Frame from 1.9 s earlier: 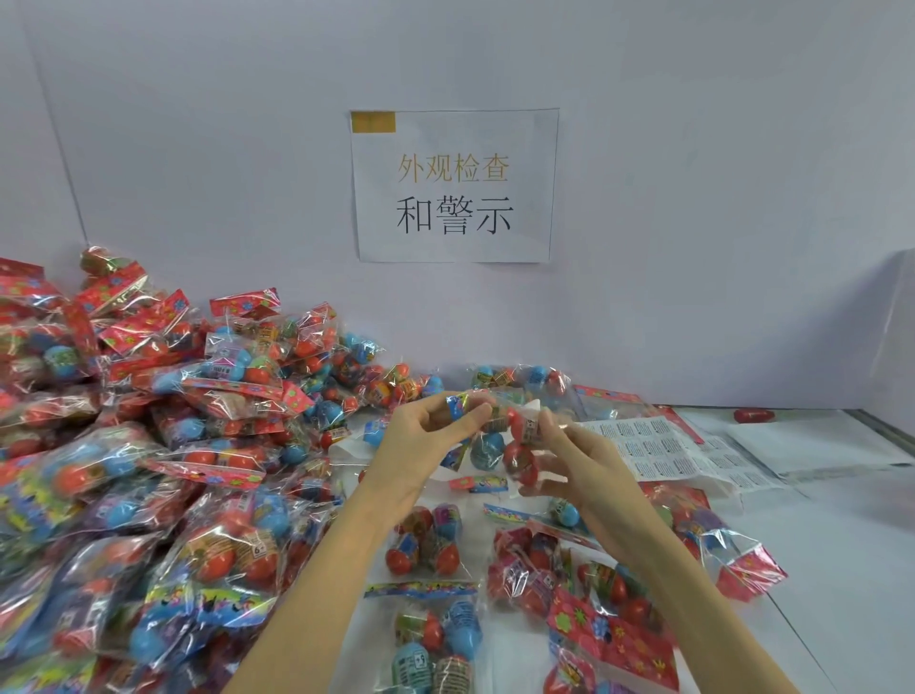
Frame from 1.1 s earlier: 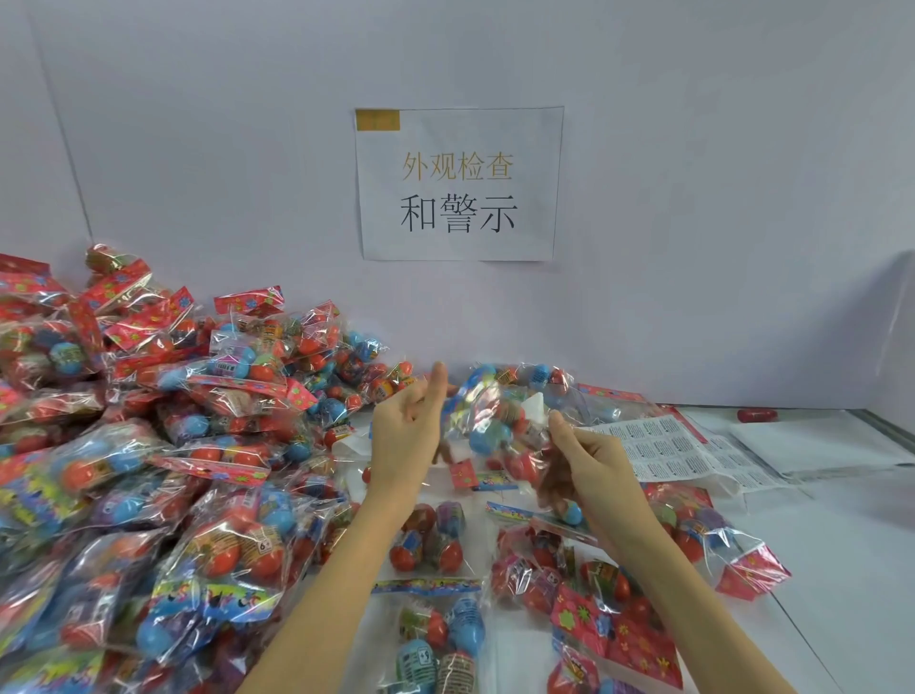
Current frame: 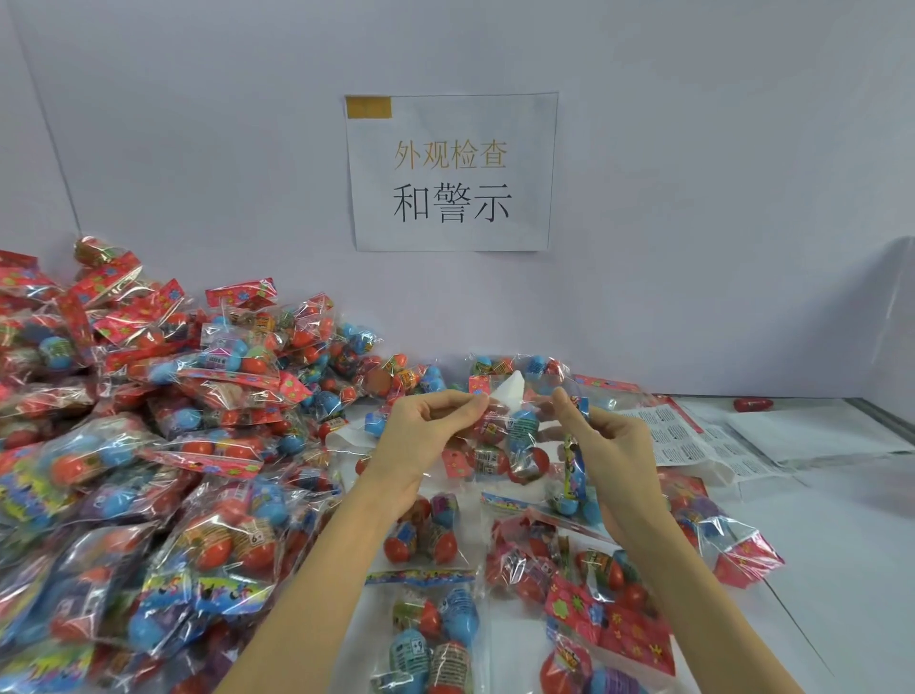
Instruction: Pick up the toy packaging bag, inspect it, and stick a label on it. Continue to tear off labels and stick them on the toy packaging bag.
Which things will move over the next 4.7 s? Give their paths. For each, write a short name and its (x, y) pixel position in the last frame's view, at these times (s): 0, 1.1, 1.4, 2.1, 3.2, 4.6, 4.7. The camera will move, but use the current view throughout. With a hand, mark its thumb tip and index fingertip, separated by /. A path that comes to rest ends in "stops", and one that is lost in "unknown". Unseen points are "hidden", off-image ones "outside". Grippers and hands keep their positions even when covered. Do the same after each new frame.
toy egg bag with blue header: (512, 444) (512, 434) (509, 432) (503, 459) (527, 442) (501, 408) (499, 409)
left hand: (489, 403)/(494, 405) (494, 394)/(505, 410) (482, 391)/(489, 391) (493, 406)/(501, 403) (450, 375)/(457, 387) (458, 378)/(468, 386) (454, 367)/(470, 384)
right hand: (556, 390)/(535, 411) (543, 399)/(525, 411) (554, 394)/(524, 408) (546, 401)/(524, 419) (565, 398)/(576, 461) (544, 401)/(539, 397) (536, 408)/(529, 410)

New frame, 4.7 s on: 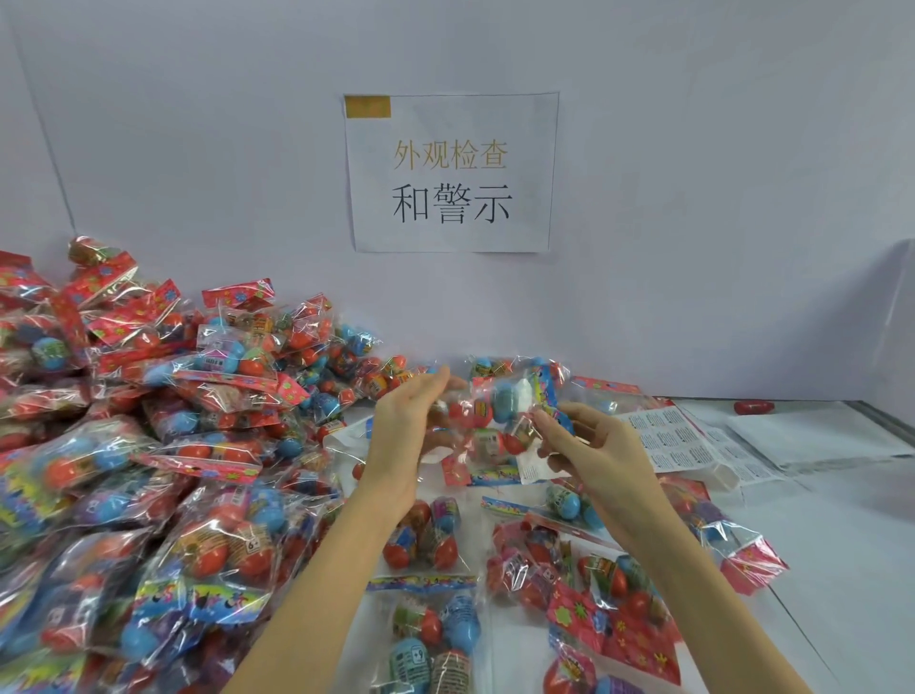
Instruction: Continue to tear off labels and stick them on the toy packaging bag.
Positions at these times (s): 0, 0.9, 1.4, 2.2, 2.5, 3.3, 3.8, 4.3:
toy egg bag with blue header: (500, 412) (515, 401) (514, 397) (407, 373) (465, 380) (424, 363) (447, 380) (473, 393)
long white label sheet: (646, 438) (646, 438) (646, 438) (646, 438) (559, 437) (554, 424) (565, 452) (547, 453)
left hand: (454, 369)/(471, 387) (489, 410)/(497, 385) (486, 407)/(498, 377) (411, 365)/(366, 315) (486, 421)/(498, 383) (463, 412)/(445, 368) (446, 422)/(453, 399) (487, 423)/(502, 407)
right hand: (538, 412)/(531, 413) (540, 411)/(527, 402) (540, 410)/(525, 406) (560, 406)/(567, 387) (520, 458)/(528, 451) (557, 446)/(531, 408) (505, 467)/(483, 422) (506, 442)/(506, 397)

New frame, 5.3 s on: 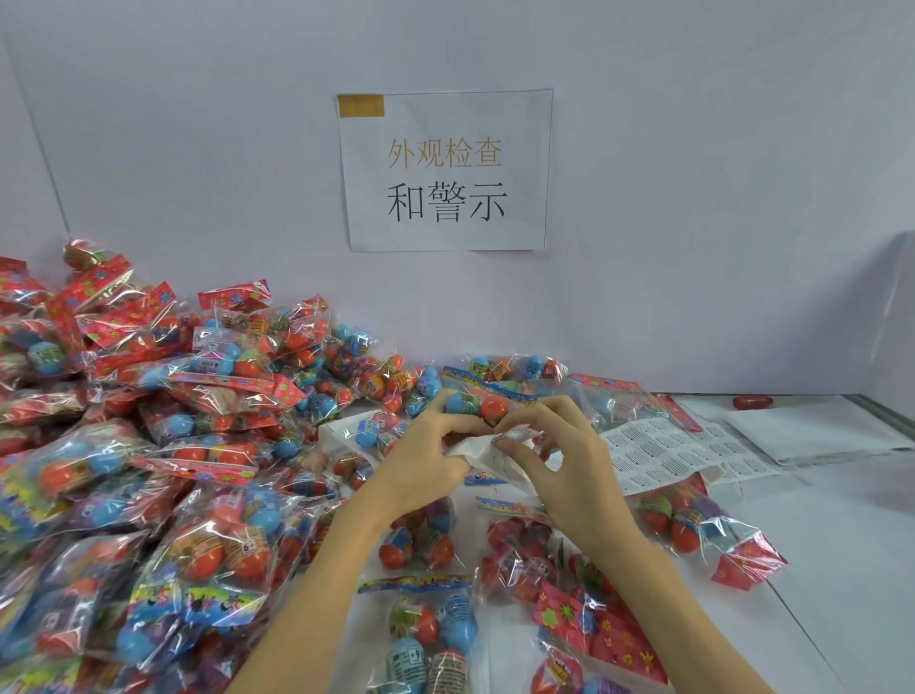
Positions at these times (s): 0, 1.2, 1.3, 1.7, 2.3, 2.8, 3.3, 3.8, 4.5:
toy egg bag with blue header: (476, 403) (423, 384) (442, 390) (453, 376) (477, 386) (482, 389) (492, 384) (497, 394) (557, 410)
long white label sheet: (536, 458) (522, 440) (519, 451) (537, 487) stops
toy egg bag with red header: (380, 432) (380, 432) (380, 432) (380, 432) (380, 432) (380, 432) (380, 432) (380, 432) (399, 437)
left hand: (487, 449)/(503, 433) (471, 466)/(478, 393) (469, 477)/(497, 398) (475, 393)/(486, 374) (497, 438)/(518, 386) (502, 422)/(519, 393) (515, 415)/(450, 317) (516, 421)/(460, 320) (402, 452)/(408, 406)
right hand: (501, 442)/(499, 429) (554, 401)/(553, 396) (559, 398)/(551, 395) (550, 398)/(549, 395) (520, 424)/(522, 415) (518, 429)/(519, 412) (530, 403)/(518, 420) (524, 411)/(515, 436) (636, 372)/(595, 346)

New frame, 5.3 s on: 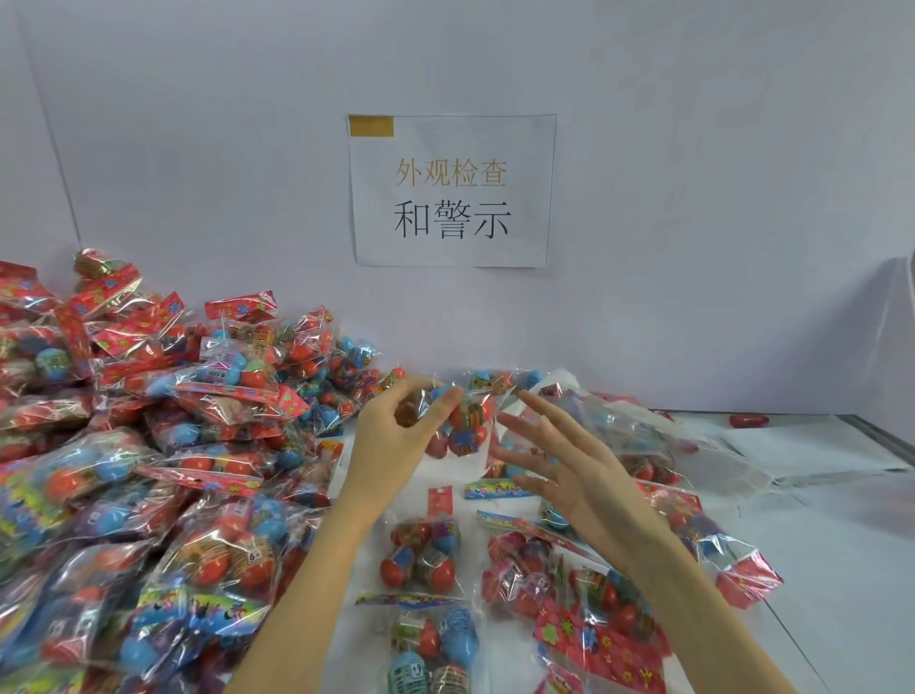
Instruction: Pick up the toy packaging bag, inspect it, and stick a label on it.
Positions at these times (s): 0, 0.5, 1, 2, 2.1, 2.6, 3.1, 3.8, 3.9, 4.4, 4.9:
toy egg bag with red header: (450, 419) (502, 455) (503, 408) (502, 446) (503, 445) (499, 438) (519, 425) (508, 470) (504, 478) (515, 478) (500, 470)
left hand: (454, 394)/(449, 393) (465, 398)/(481, 421) (449, 378)/(482, 395) (455, 398)/(464, 410) (454, 399)/(464, 407) (472, 401)/(479, 415) (484, 395)/(487, 385) (481, 405)/(483, 401) (497, 413)/(494, 407) (496, 422)/(501, 416) (466, 393)/(476, 403)
right hand: (537, 418)/(520, 387) (547, 416)/(547, 427) (545, 426)/(538, 411) (527, 428)/(515, 453) (532, 434)/(516, 449) (528, 431)/(510, 455) (535, 433)/(512, 436) (539, 419)/(509, 431) (521, 436)/(504, 438) (554, 410)/(531, 424) (520, 442)/(511, 439)

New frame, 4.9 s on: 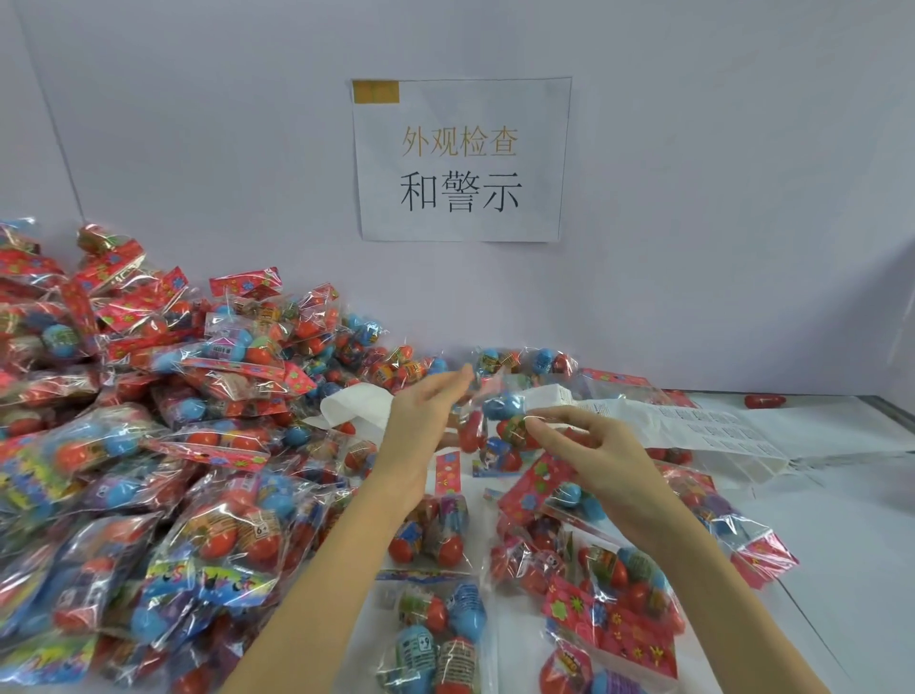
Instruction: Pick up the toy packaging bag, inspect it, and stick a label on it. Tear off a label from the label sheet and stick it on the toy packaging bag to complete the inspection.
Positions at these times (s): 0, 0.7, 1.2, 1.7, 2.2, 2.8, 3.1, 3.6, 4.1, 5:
long white label sheet: (583, 409) (583, 409) (583, 409) (583, 409) (572, 417) (533, 434) (534, 450) (536, 450) (535, 447) (539, 458)
toy egg bag with red header: (510, 446) (515, 400) (516, 385) (445, 378) (480, 383) (485, 377) (501, 380) (499, 383) (477, 384) (473, 379)
left hand: (475, 369)/(485, 380) (463, 385)/(472, 388) (491, 392)/(489, 387) (433, 359)/(434, 368) (484, 409)/(499, 399) (471, 435)/(483, 400) (475, 440)/(501, 402) (493, 448)/(498, 411) (491, 465)/(500, 403) (491, 392)/(490, 360)
right hand: (530, 420)/(520, 417) (560, 405)/(552, 411) (517, 427)/(517, 415) (521, 439)/(512, 419) (558, 441)/(563, 431) (538, 411)/(526, 386) (531, 419)/(520, 399) (527, 420)/(527, 401) (558, 397)/(554, 389) (561, 400)/(545, 383)

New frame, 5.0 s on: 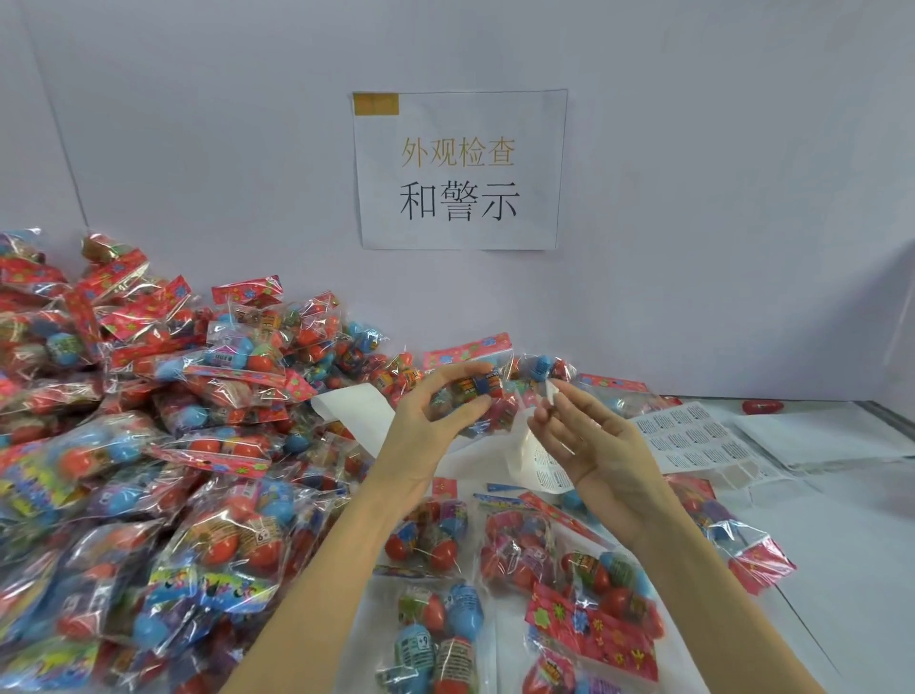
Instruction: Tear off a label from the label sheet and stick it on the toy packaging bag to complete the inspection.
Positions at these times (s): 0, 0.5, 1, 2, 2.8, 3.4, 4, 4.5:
toy egg bag with red header: (472, 386) (528, 411) (542, 406) (499, 381) (480, 372) (506, 384) (502, 396) (514, 397)
left hand: (489, 398)/(488, 367) (519, 406)/(521, 408) (524, 417)/(536, 421) (497, 394)/(492, 383) (500, 398)/(482, 375) (518, 402)/(504, 377) (464, 379)/(440, 375) (508, 396)/(496, 387)
right hand: (559, 406)/(542, 390) (591, 399)/(573, 388) (609, 379)/(602, 369) (538, 415)/(539, 412) (549, 405)/(569, 387) (536, 408)/(521, 410) (527, 419)/(524, 398) (571, 391)/(558, 383)

